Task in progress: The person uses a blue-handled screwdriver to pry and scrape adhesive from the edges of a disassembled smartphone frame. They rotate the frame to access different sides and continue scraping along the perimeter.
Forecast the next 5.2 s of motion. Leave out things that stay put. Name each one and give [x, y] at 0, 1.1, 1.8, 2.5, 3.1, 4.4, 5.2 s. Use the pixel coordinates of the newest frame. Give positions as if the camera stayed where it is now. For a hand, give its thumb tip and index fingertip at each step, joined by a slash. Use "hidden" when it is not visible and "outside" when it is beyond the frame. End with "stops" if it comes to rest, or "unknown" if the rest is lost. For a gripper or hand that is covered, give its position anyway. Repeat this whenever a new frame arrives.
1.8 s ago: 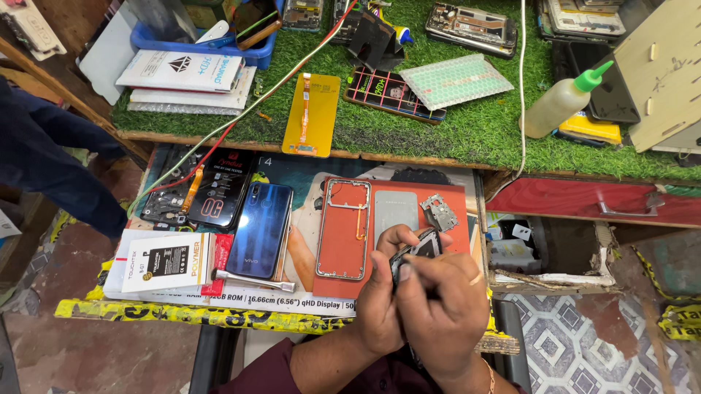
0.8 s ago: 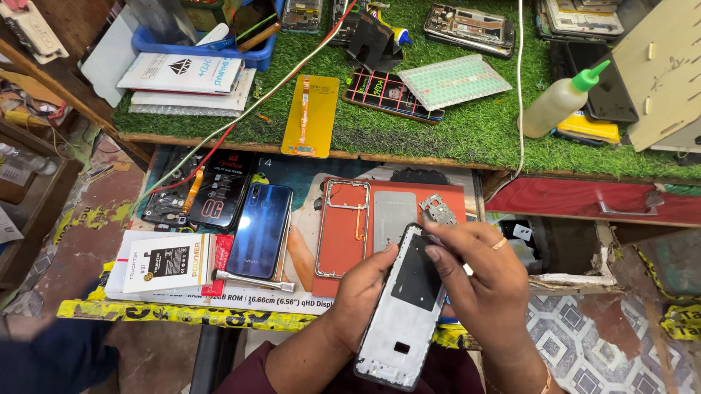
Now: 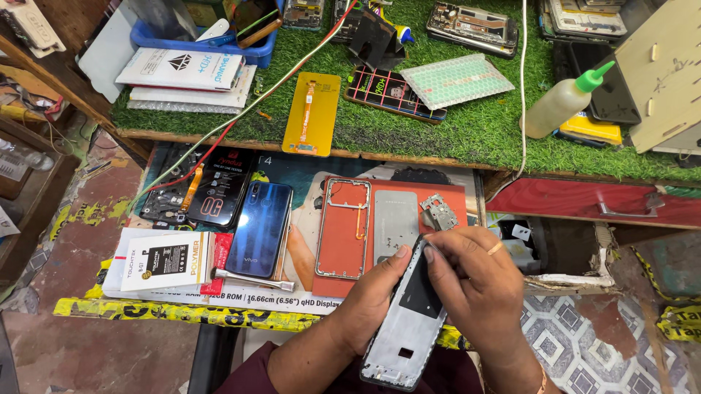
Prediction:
silver smartphone frame with black patch: [405, 314] [405, 316] [404, 316] [405, 316] [408, 307] [408, 285] [405, 290]
small flat scraper blade: [434, 247] [435, 261] [433, 259] [425, 264] [414, 280] hidden hidden
left hand: [402, 247]/[440, 259] [402, 249]/[435, 265] [403, 250]/[432, 264] [401, 243]/[437, 259] [394, 245]/[435, 244] [393, 214]/[444, 230] [400, 219]/[433, 232]
right hand: [427, 250]/[434, 237] [425, 259]/[430, 246] [423, 259]/[428, 247] [415, 265]/[421, 256] [405, 280]/[409, 269] [446, 311]/[444, 303] [369, 324]/[406, 269]

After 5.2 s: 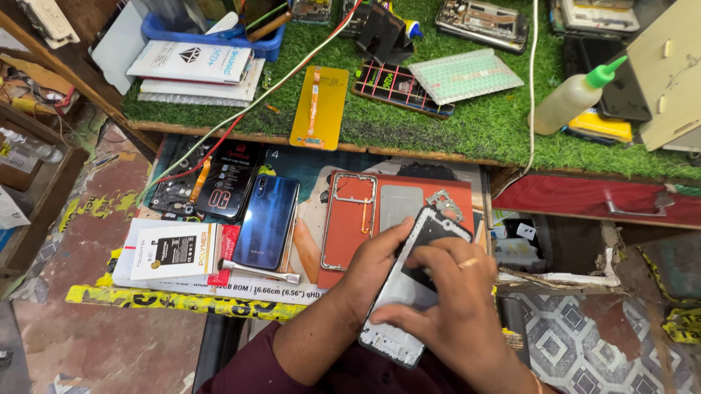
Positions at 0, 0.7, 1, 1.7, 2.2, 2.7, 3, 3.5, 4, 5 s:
silver smartphone frame with black patch: [412, 287] [403, 281] [407, 288] [387, 246] [404, 300] [409, 308] [409, 309] [409, 309] [407, 305] [407, 296]
small flat scraper blade: hidden [498, 211] [480, 233] [441, 283] [494, 235] [439, 240] [439, 240] [433, 239] [424, 260] [421, 258]
left hand: [408, 217]/[441, 230] [391, 217]/[440, 235] [416, 219]/[457, 244] [310, 193]/[380, 154] [378, 219]/[441, 212] [400, 230]/[453, 250] [401, 232]/[453, 254] [403, 235]/[439, 247] [408, 224]/[458, 222] [410, 221]/[455, 226]
right hand: [375, 319]/[414, 265] [491, 214]/[486, 205] [459, 230]/[452, 227] [460, 266]/[447, 278] [506, 258]/[494, 235] [432, 246]/[439, 233] [430, 245]/[437, 235] [427, 248]/[432, 235] [415, 263]/[420, 249] [414, 259]/[419, 250]

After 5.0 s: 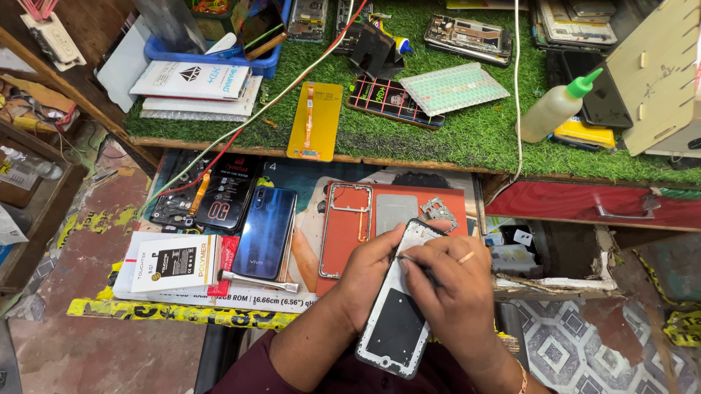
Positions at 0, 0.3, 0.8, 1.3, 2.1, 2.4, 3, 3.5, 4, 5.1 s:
silver smartphone frame with black patch: [401, 300] [401, 304] [402, 306] [403, 309] [408, 306] [407, 304] [406, 286] [400, 274] [337, 228] [293, 229]
small flat scraper blade: [412, 262] [409, 276] [416, 270] [410, 281] [402, 296] [407, 287] [392, 312] [415, 277] [431, 253] [431, 257]
left hand: [402, 226]/[445, 230] [401, 227]/[444, 230] [403, 232]/[448, 234] [406, 233]/[449, 235] [407, 229]/[450, 232] [404, 230]/[447, 232] [400, 214]/[438, 217] [389, 210]/[428, 205] [303, 170]/[343, 159] [255, 167]/[314, 158]
right hand: [406, 263]/[410, 253] [401, 281]/[403, 269] [407, 276]/[411, 263] [404, 285]/[407, 271] [395, 296]/[398, 285] [401, 291]/[404, 278] [386, 312]/[387, 299] [396, 320]/[394, 313] [443, 257]/[433, 235] [329, 255]/[321, 245]

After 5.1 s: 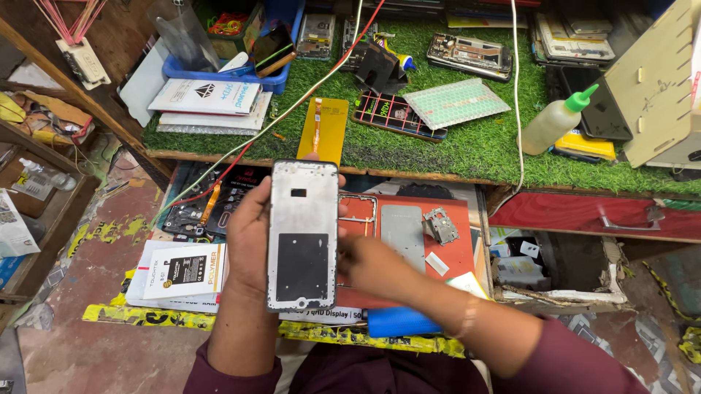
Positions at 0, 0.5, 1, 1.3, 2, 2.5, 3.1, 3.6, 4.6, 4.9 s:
silver smartphone frame with black patch: [303, 235] [391, 287] [395, 302] [393, 296] [405, 287] [409, 280] [414, 282] [407, 290] [414, 299] [416, 302]
metal-handled cleaning brush: hidden [457, 263] [464, 266] [458, 274] [448, 298] [452, 296] [471, 267] [467, 283] [508, 271] [515, 265]
left hand: [268, 176]/[324, 168] [382, 233]/[419, 227] [390, 247]/[431, 240] [391, 239]/[435, 246] [394, 237]/[433, 242] [398, 229]/[439, 242] [409, 227]/[451, 253] [396, 235]/[435, 235] [391, 226]/[429, 224] [378, 216]/[423, 218]
right hand: [337, 262]/[329, 252] [440, 272]/[439, 257] [440, 272]/[446, 265] [433, 275]/[435, 272] [414, 305]/[421, 302] [422, 300]/[429, 301] [440, 266]/[445, 257] [433, 282]/[434, 278] [481, 265]/[489, 256] [495, 272]/[489, 259]

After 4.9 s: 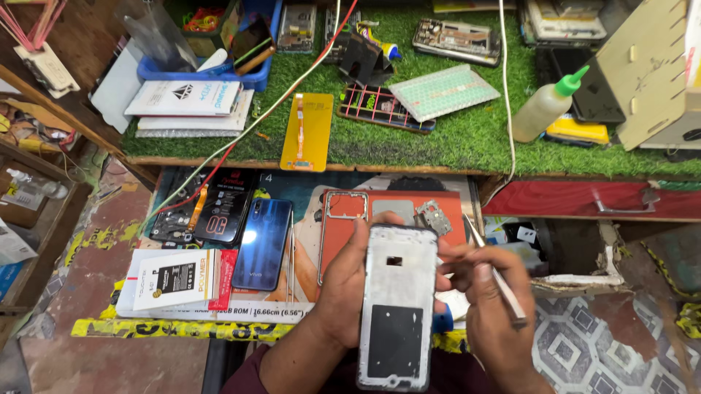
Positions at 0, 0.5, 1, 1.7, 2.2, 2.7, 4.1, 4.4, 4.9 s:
silver smartphone frame with black patch: [398, 308] [430, 289] [426, 276] [436, 270] [436, 280] [437, 264] [442, 266] [434, 267] [432, 276]
metal-handled cleaning brush: [494, 268] [490, 254] [445, 290] [434, 287] [455, 321] [431, 302] [441, 290] [444, 314] [447, 310]
left hand: [357, 219]/[403, 220] [363, 244]/[422, 244] [361, 237]/[411, 239] [376, 240]/[411, 245] [380, 242]/[419, 245] [377, 237]/[417, 236] [380, 236]/[419, 239] [375, 233]/[414, 236] [377, 233]/[413, 242]
right hand: [480, 272]/[473, 259] [462, 275]/[474, 256] [432, 292]/[421, 270] [417, 286]/[417, 274] [412, 315]/[416, 311] [411, 277]/[416, 267] [413, 274]/[420, 262] [407, 307]/[418, 303] [410, 317]/[423, 311]

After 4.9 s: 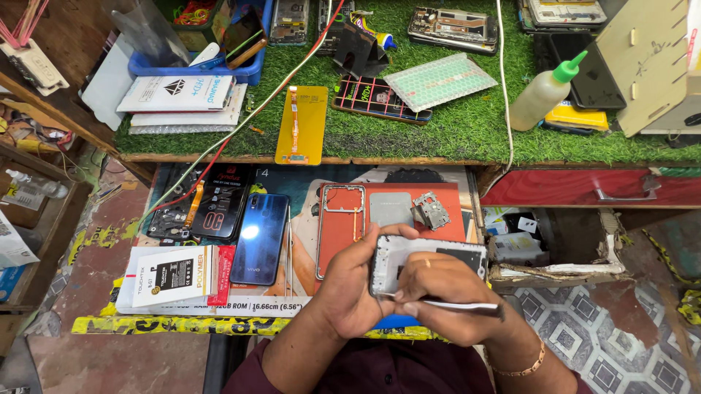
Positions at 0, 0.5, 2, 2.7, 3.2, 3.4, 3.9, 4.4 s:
silver smartphone frame with black patch: [428, 269] [423, 275] [420, 269] [392, 281] [387, 288] [388, 288] [388, 288] [393, 283]
metal-handled cleaning brush: [444, 304] [448, 303] [492, 232] [456, 253] [433, 282] [447, 260] [453, 262] [464, 246]
left hand: [371, 226]/[409, 235] [370, 226]/[412, 237] [364, 268]/[427, 230] [374, 231]/[424, 234] [378, 239]/[425, 267] [380, 241]/[428, 265] [384, 237]/[432, 266] [385, 237]/[433, 256]
right hand: [406, 312]/[419, 306] [409, 307]/[420, 303] [458, 241]/[473, 223] [435, 254]/[439, 230] [413, 283]/[413, 273] [430, 257]/[429, 239] [431, 256]/[432, 239] [441, 241]/[439, 227]

